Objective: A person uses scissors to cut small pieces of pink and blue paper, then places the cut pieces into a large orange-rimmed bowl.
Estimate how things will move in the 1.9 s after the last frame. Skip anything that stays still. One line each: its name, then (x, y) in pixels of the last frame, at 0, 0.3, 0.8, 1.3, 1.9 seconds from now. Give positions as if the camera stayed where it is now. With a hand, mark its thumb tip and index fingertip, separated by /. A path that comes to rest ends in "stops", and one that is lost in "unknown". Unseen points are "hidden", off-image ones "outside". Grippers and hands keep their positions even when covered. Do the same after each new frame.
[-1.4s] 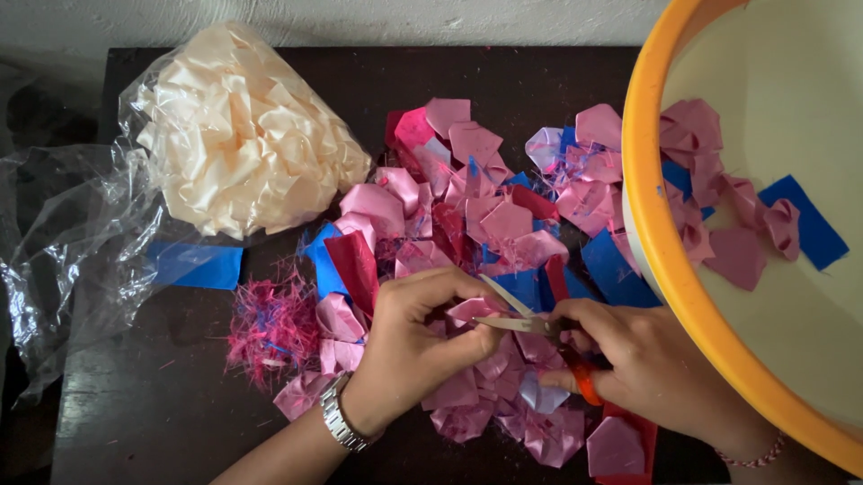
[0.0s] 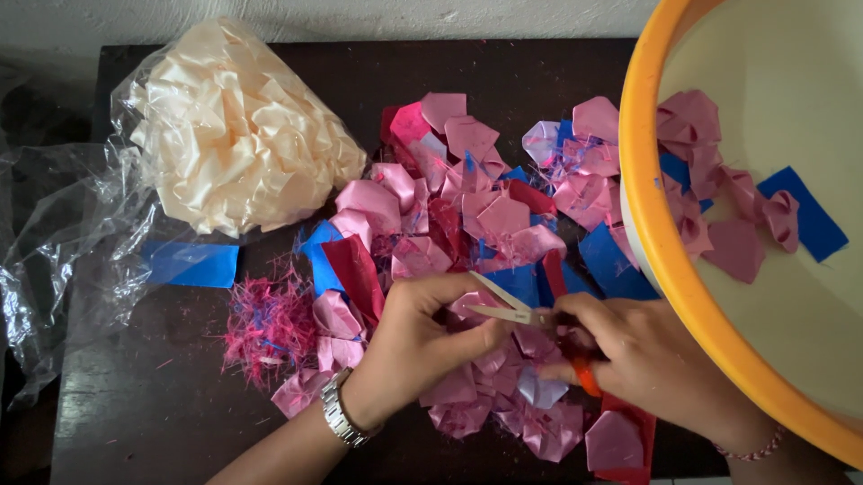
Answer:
left hand: (508, 319)/(520, 316) (501, 333)/(520, 319) (488, 323)/(502, 317) (486, 321)/(500, 306) (489, 316)/(507, 307)

